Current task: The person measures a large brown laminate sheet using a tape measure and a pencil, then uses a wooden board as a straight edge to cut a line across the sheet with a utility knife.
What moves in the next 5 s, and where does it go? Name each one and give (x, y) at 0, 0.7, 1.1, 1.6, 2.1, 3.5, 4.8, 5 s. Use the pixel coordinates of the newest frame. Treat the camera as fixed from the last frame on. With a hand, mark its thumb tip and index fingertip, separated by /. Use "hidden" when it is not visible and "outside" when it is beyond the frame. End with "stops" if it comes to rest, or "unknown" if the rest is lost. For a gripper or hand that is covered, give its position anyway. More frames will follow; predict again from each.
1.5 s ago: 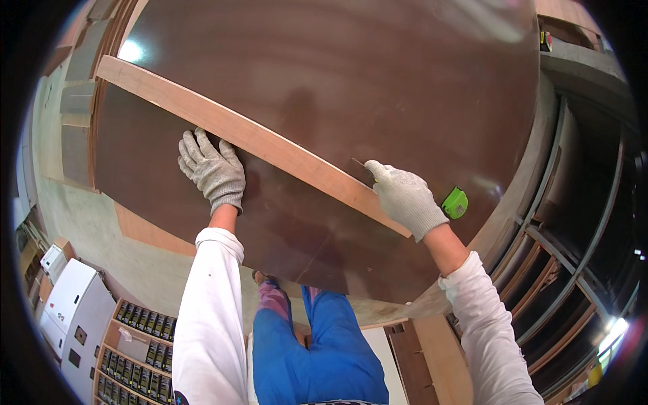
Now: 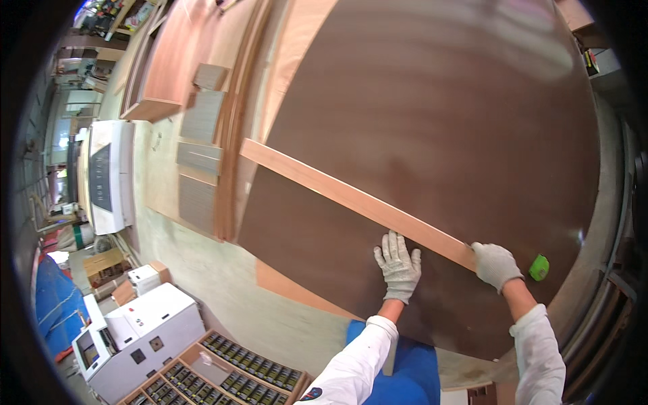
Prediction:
long wooden board: (367, 206) (350, 196) (358, 201) (347, 197) (343, 192) (340, 192) (348, 196) (349, 197)
left hand: (414, 249)/(395, 233) (313, 191)/(298, 184) (314, 187)/(313, 166) (330, 197)/(335, 176) (321, 195)/(313, 175) (318, 195)/(302, 178) (338, 199)/(348, 177) (337, 198)/(347, 178)

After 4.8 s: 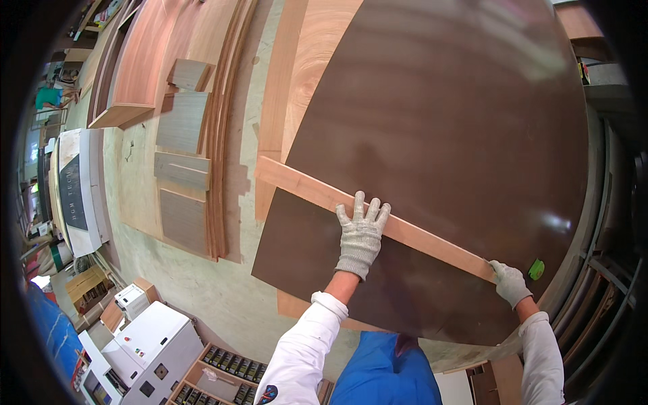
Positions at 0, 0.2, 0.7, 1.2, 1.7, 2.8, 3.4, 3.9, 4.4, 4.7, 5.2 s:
long wooden board: (380, 220) (381, 221) (388, 222) (428, 242) (435, 247) (416, 237) (385, 217) (358, 210) (365, 211) (384, 215) (416, 236)
utility knife: (491, 264) (491, 265) (492, 264) (490, 260) (490, 262) (490, 260) (415, 210) (297, 173) (306, 177) (389, 210) (473, 253)
left hand: (375, 227)/(386, 204) (375, 226)/(385, 205) (376, 224)/(386, 203) (424, 262)/(429, 239) (467, 273)/(462, 268) (423, 244)/(384, 228) (419, 241)/(375, 218) (407, 225)/(367, 222) (405, 231)/(378, 217) (409, 236)/(372, 217) (416, 241)/(371, 215)
right hand: (499, 279)/(495, 266) (499, 279)/(494, 265) (501, 279)/(495, 265) (502, 272)/(496, 266) (501, 272)/(495, 267) (497, 267)/(495, 265) (413, 221)/(409, 210) (309, 177)/(310, 173) (322, 187)/(324, 182) (393, 219)/(395, 211) (484, 260)/(483, 255)

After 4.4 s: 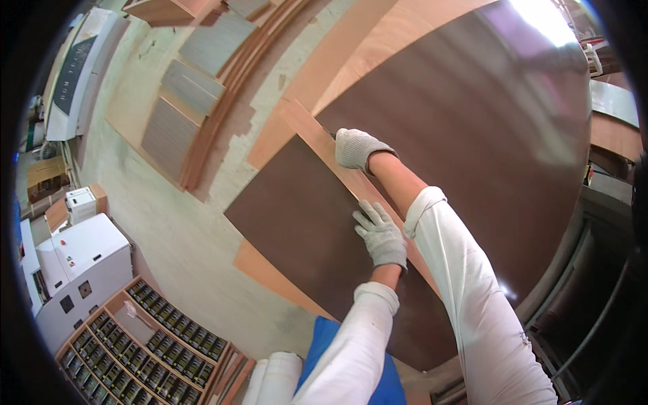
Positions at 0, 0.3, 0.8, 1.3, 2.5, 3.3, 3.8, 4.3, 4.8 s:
long wooden board: (369, 194) (385, 204) (404, 236) (407, 240) (405, 229) (360, 189) (365, 192) (370, 195) (376, 201)
utility knife: (335, 138) (395, 201) (445, 273) (461, 298) (471, 290) (322, 122) (370, 180) (325, 123) (381, 189)
left hand: (397, 227)/(377, 204) (398, 233)/(375, 202) (402, 241)/(375, 200) (401, 240)/(373, 198) (406, 242)/(377, 202) (394, 225)/(374, 203) (402, 236)/(378, 205) stops
right hand: (347, 152)/(347, 150) (396, 210)/(398, 205) (452, 282)/(452, 278) (467, 310)/(468, 306) (472, 291)/(470, 280) (341, 141)/(329, 119) (380, 203)/(378, 182) (348, 143)/(333, 118) (364, 167)/(355, 149)

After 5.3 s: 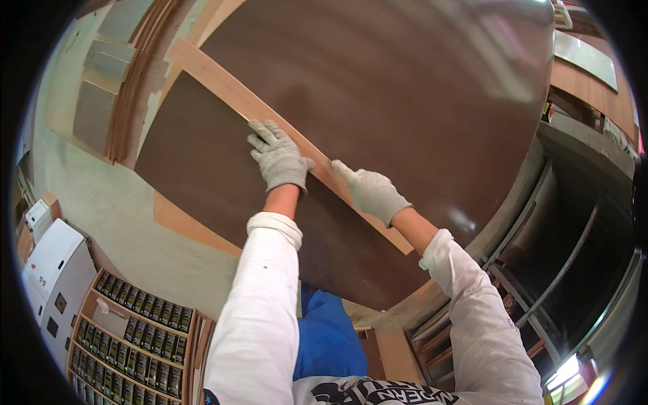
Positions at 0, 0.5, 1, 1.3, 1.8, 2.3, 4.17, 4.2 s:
long wooden board: (294, 141) (310, 155) (314, 158) (307, 149) (266, 117) (267, 120) (258, 119) (255, 118)
utility knife: (332, 164) (392, 216) (398, 221) (404, 223) (207, 48) (210, 63) (202, 51) (200, 49)
left hand: (309, 162)/(268, 121) (307, 161)/(265, 118) (306, 159)/(264, 117) (312, 161)/(268, 119) (303, 150)/(270, 126) (303, 145)/(273, 123) (292, 143)/(263, 125) (293, 143)/(264, 125)
right hand: (357, 189)/(342, 164) (408, 241)/(396, 218) (412, 243)/(401, 222) (411, 235)/(400, 215) (230, 65)/(217, 46) (230, 72)/(227, 60) (221, 65)/(211, 49) (221, 64)/(211, 48)

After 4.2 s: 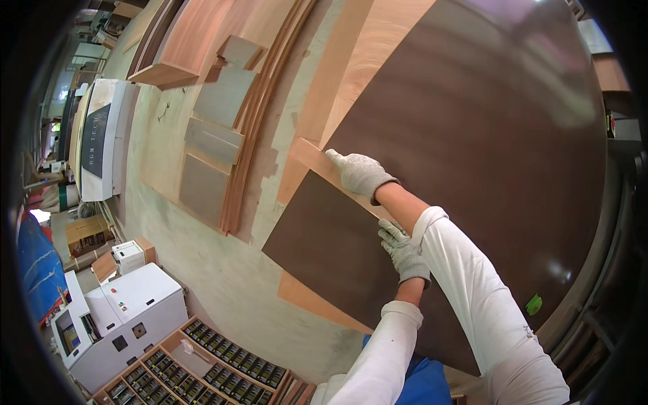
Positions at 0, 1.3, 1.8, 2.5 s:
long wooden board: (383, 213) (430, 247) (438, 252) (448, 259)
utility knife: (327, 153) (494, 286) (500, 291) (503, 295)
left hand: (416, 234)/(391, 219) (427, 247)/(387, 214) unknown
right hand: (350, 168)/(336, 152) (508, 306)/(499, 286) (512, 310)/(505, 292) (498, 292)/(497, 295)

